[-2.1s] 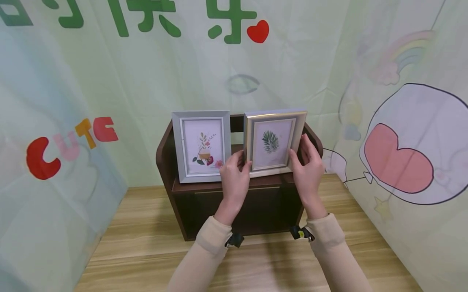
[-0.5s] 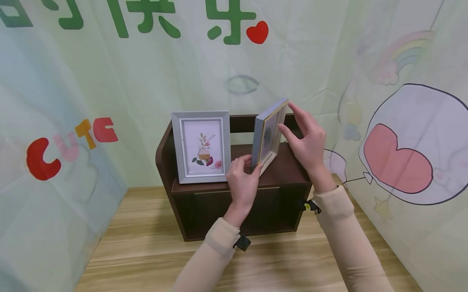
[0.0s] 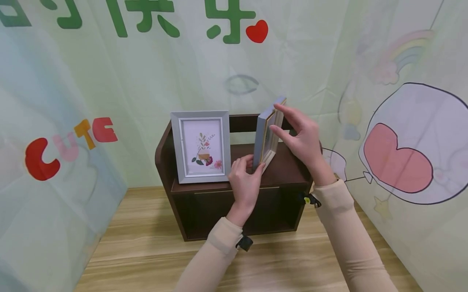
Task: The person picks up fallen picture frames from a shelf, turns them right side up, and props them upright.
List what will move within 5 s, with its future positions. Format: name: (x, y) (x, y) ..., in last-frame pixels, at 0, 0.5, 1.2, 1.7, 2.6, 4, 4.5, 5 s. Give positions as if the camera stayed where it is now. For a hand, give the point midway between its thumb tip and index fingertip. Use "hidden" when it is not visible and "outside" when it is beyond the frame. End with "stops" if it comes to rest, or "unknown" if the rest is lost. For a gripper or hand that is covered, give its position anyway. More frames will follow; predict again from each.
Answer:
gold-trimmed picture frame with green leaf print: (269, 135) (270, 135) (271, 136) (276, 136) (280, 138) (279, 138) (276, 139) (272, 140)
left hand: (251, 160) (253, 160) (260, 163) (268, 165) (274, 166) (260, 168) (248, 166) (242, 167)
right hand: (266, 119) (261, 123) (264, 122) (270, 122) (277, 119) (275, 120) (269, 121) (261, 123)

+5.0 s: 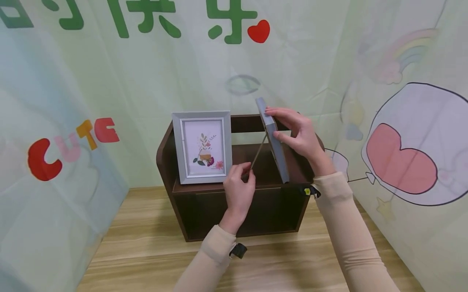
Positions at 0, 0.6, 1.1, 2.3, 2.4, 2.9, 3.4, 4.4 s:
gold-trimmed picture frame with green leaf print: (273, 140) (272, 140) (272, 140) (272, 139) (271, 138) (265, 137) stops
left hand: (244, 167) (241, 167) (247, 163) (271, 159) (270, 158) (259, 157) (249, 155) (239, 153)
right hand: (262, 124) (258, 125) (265, 118) (262, 130) (262, 130) (261, 131) (266, 132) (276, 137)

